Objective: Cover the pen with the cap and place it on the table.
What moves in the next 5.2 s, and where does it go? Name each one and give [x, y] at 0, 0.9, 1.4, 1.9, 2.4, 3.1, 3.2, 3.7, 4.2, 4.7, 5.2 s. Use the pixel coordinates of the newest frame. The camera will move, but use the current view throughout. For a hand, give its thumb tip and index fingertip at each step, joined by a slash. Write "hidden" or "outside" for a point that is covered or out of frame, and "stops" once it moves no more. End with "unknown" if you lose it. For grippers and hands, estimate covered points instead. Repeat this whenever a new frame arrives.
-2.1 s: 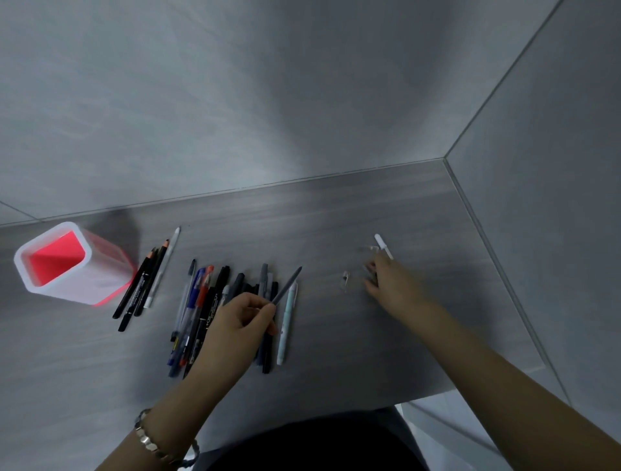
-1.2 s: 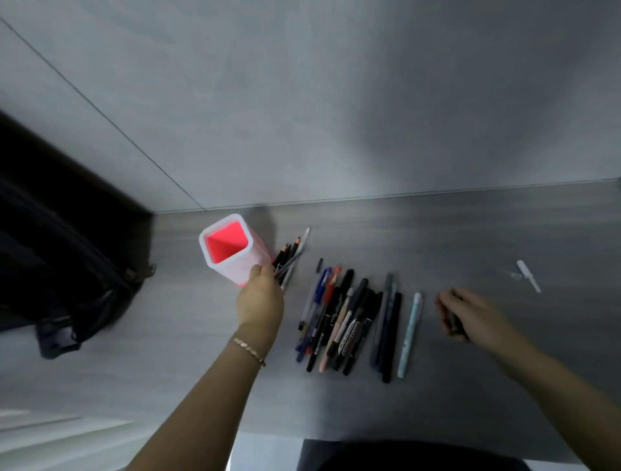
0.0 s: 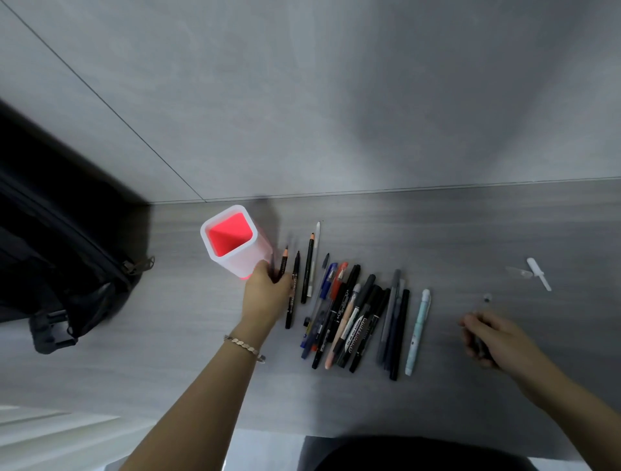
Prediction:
black pencil: [281, 272] [373, 301] [434, 344] [423, 343] [439, 334] stops
black pencil: [308, 268] [308, 268] [308, 268] [308, 268] [314, 265] [442, 336] [450, 344] [451, 354] [451, 366] [426, 338] [426, 338]
black twin-tip marker: [292, 291] [292, 291] [292, 291] [292, 291] [292, 291] [292, 291] [292, 291] [292, 291] [292, 291] [294, 296] [441, 331]
black marker cap: [481, 348] [474, 330] [490, 315] [471, 305] [483, 320] [535, 326] [538, 328] [550, 331] [515, 326] [460, 314] [526, 320]
clear pen cap: hidden hidden [451, 297] [450, 298] [465, 302] [492, 310] [489, 309] [493, 307] [468, 311] [402, 281] hidden
left hand: [287, 273]/[281, 276] [355, 300]/[365, 291] [403, 337]/[417, 330] [326, 297]/[322, 287] [312, 271]/[299, 275] [410, 343]/[432, 346] [417, 348]/[440, 354] [420, 352]/[441, 353] [431, 359]/[452, 366] [299, 304]/[285, 304] [398, 339]/[412, 340]
right hand: [463, 317]/[460, 332] [447, 294]/[438, 289] [436, 298]/[439, 280] [428, 295]/[435, 291] [464, 310]/[449, 301] [487, 301]/[499, 288] [487, 300]/[503, 290] [495, 301]/[516, 292] [463, 314]/[469, 298] [454, 275]/[440, 285] [545, 337]/[514, 298]

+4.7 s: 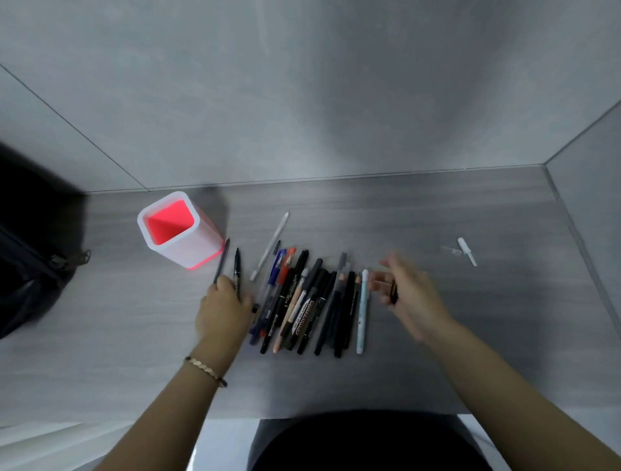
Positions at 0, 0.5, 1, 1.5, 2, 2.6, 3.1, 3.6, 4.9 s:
black twin-tip marker: [237, 282] [348, 299] [367, 328] [378, 324] [379, 321] [373, 320] [374, 325] [391, 318] [382, 320]
black marker cap: [394, 290] [439, 287] [436, 281] [416, 293] [412, 289] [405, 308] [400, 308] [402, 279] [387, 284]
white pen: [270, 246] [270, 246] [270, 246] [270, 246] [270, 246] [270, 246] [270, 246] [270, 246] [369, 297]
clear pen cap: [422, 277] [422, 277] [422, 277] [422, 277] [422, 277] [422, 277] [422, 277] hidden [431, 286]
left hand: [246, 291]/[232, 293] [332, 314]/[343, 314] [354, 336]/[370, 333] [360, 334]/[373, 331] [361, 330]/[370, 336] [360, 331]/[362, 316] [367, 333]/[368, 336] [304, 268]/[304, 262] [359, 305]/[369, 316]
right hand: [389, 254]/[377, 264] [448, 299]/[431, 269] [446, 292]/[437, 258] [425, 306]/[415, 272] [417, 305]/[407, 265] [391, 305]/[404, 294] [383, 313]/[404, 290] [384, 289]/[398, 261] [431, 272]/[428, 267]

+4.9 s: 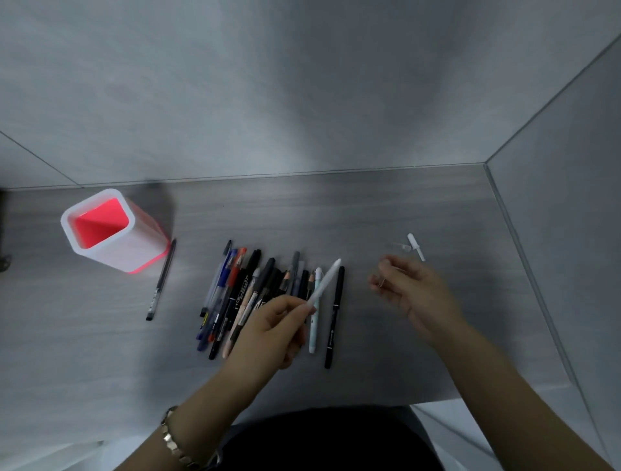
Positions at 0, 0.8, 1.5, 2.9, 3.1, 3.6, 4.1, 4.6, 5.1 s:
slim gray gel pen: [161, 280] [161, 280] [161, 280] [196, 272] [252, 282] [286, 298] [284, 321] [276, 328] [266, 337]
white pen: [313, 297] [298, 298] [304, 307] [322, 324] stops
white pen cap: [415, 246] [419, 237] [342, 260] [333, 280] [326, 283] stops
clear pen cap: [401, 247] [401, 247] [401, 247] [401, 247] [401, 247] [357, 252] [346, 273] [348, 278] [335, 299]
left hand: [306, 305]/[316, 316] [293, 301]/[306, 309] [299, 314]/[310, 321] [203, 282]/[201, 284] [256, 293]/[262, 295] [287, 306]/[298, 308] [290, 324]/[303, 323] [290, 326]/[303, 322] [288, 329]/[303, 328]
right hand: [379, 268]/[377, 263] [415, 239]/[415, 236] [338, 262]/[344, 247] [328, 280]/[333, 277] [354, 253]/[362, 251] [354, 252]/[357, 256] [355, 272]/[342, 270] [356, 269]/[346, 272] [341, 295]/[323, 301]

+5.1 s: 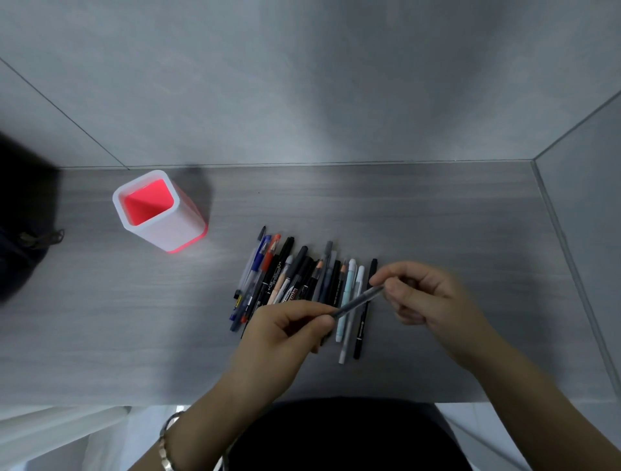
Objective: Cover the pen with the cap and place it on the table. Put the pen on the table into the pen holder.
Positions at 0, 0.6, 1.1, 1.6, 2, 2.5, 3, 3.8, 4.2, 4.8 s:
slim gray gel pen: [340, 312] [312, 317] [350, 303] stops
black twin-tip marker: [366, 311] [366, 311] [366, 311] [366, 311] [366, 311] [366, 311] [366, 311] [366, 311] [366, 311] [398, 312]
black marker cap: [373, 271] [373, 271] [373, 271] [373, 271] [373, 271] [373, 271] [373, 271] [373, 271] [373, 271] [399, 276]
clear pen cap: [378, 288] [354, 280] [366, 276] stops
clear pen cap: hidden hidden hidden [400, 276] [394, 265] [388, 274] [384, 286] [407, 287] [397, 288] hidden
frosted translucent pen: [249, 262] [249, 262] [250, 261] [258, 255] [341, 313] [347, 320] [356, 319] [386, 319] [386, 329] [356, 334]
black twin-tip marker: [275, 275] [275, 275] [275, 275] [275, 275] [275, 275] [275, 275] [275, 275] [275, 275] [275, 275] [279, 258]
left hand: [328, 314]/[347, 314] [294, 289]/[294, 286] [251, 260]/[245, 274] [257, 265]/[257, 268] [336, 322]/[346, 327] [339, 327]/[349, 327] [348, 321]/[353, 328] [363, 312]/[370, 318] [282, 267]/[274, 273] [279, 253]/[274, 267]
right hand: [384, 286]/[366, 290] [354, 262]/[346, 278] [405, 263]/[391, 256] [397, 273]/[393, 262] [395, 263]/[403, 257] [396, 274]/[391, 261] [388, 285]/[388, 274] [402, 281]/[409, 274] [389, 282]/[395, 277] [381, 290]/[388, 278]

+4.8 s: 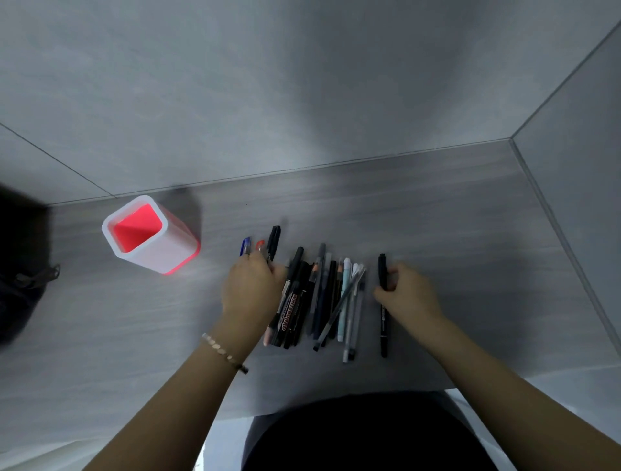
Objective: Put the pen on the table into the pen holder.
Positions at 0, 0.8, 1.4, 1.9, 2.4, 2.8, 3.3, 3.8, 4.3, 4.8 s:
black twin-tip marker: [383, 305] [352, 290] [387, 273] [370, 281] [353, 292] [345, 298] [341, 320] [355, 315] [369, 306] [348, 326]
black marker cap: [382, 270] [372, 259] [417, 237] [411, 231] [395, 236] [389, 239] [379, 266] [404, 280] [428, 289] [422, 304]
black twin-tip marker: [266, 267] [328, 292] [287, 299] [287, 318] [296, 321] [297, 322] [316, 323] [295, 303] [278, 312] [266, 314]
left hand: [271, 261]/[268, 276] [348, 301]/[340, 314] [305, 277]/[309, 290] [308, 292]/[314, 301] [321, 297]/[328, 302] [326, 299]/[331, 304] [345, 303]/[347, 310] [318, 280]/[320, 288] [304, 293]/[310, 301] [311, 318]/[317, 320]
right hand: [377, 285]/[382, 272] [365, 247]/[358, 260] [415, 219]/[410, 227] [410, 212]/[402, 221] [391, 222]/[381, 232] [385, 226]/[374, 236] [370, 257]/[360, 270] [369, 290]/[359, 301] [396, 288]/[382, 290] [381, 311]/[358, 307]

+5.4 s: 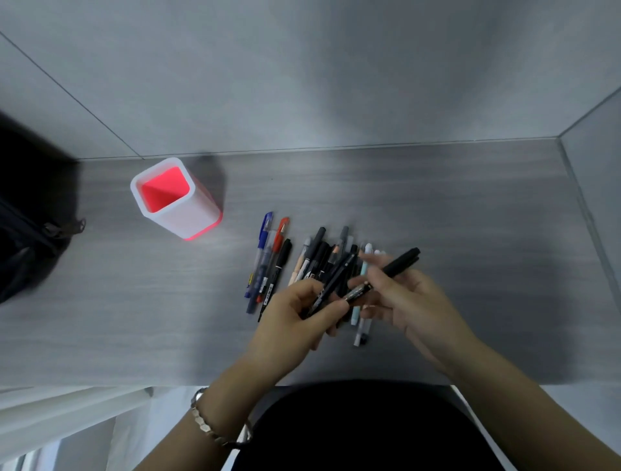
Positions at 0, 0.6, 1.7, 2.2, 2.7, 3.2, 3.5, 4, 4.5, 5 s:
white and pink pen holder: [176, 199] [176, 199] [147, 185] [198, 231] [271, 274] [290, 278] [297, 284] [291, 288] [271, 298] [282, 297]
slim gray gel pen: [355, 291] [355, 291] [355, 291] [355, 291] [355, 291] [367, 285] [387, 214] [287, 260] [277, 280] [286, 284]
black twin-tip marker: [371, 283] [365, 308] [133, 141] [202, 200] [269, 236] [288, 242] [296, 250] [288, 245] [261, 255] [274, 255]
black marker cap: [402, 262] [404, 297] [146, 106] [215, 166] [265, 211] [283, 218] [292, 224] [284, 226] [255, 235] [269, 234]
white pen: [365, 293] [365, 293] [365, 293] [365, 293] [365, 293] [365, 293] [365, 293] [365, 293] [365, 293] [318, 222]
clear pen cap: [382, 259] [382, 259] hidden hidden hidden hidden [437, 174] [367, 220] [304, 260] [322, 266]
clear pen cap: hidden hidden hidden hidden hidden hidden hidden [317, 212] [269, 235] [284, 240]
frosted translucent pen: [367, 323] [367, 323] [367, 323] [367, 323] [367, 323] [370, 293] [384, 239] [294, 255] [268, 264] [280, 266]
black twin-tip marker: [327, 290] [331, 307] [119, 152] [191, 216] [262, 245] [281, 251] [290, 258] [280, 259] [258, 266] [269, 268]
light blue pen: [361, 282] [361, 282] [361, 282] [361, 282] [361, 282] [361, 282] [361, 282] [360, 272] [359, 264] [364, 171]
left hand: [343, 302]/[340, 308] [348, 319]/[343, 323] [164, 193]/[116, 139] [206, 255]/[185, 175] [278, 288]/[251, 209] [299, 296]/[272, 218] [310, 303]/[275, 219] [316, 311]/[272, 221] [286, 315]/[238, 238] [305, 313]/[262, 244]
right hand: [368, 269]/[355, 263] [366, 293]/[370, 313] [122, 121]/[119, 125] [164, 203]/[185, 183] [354, 276]/[374, 266] [363, 263]/[373, 274] [383, 193]/[391, 190] [282, 244]/[280, 214] [356, 257]/[372, 250] [360, 157]/[399, 108]

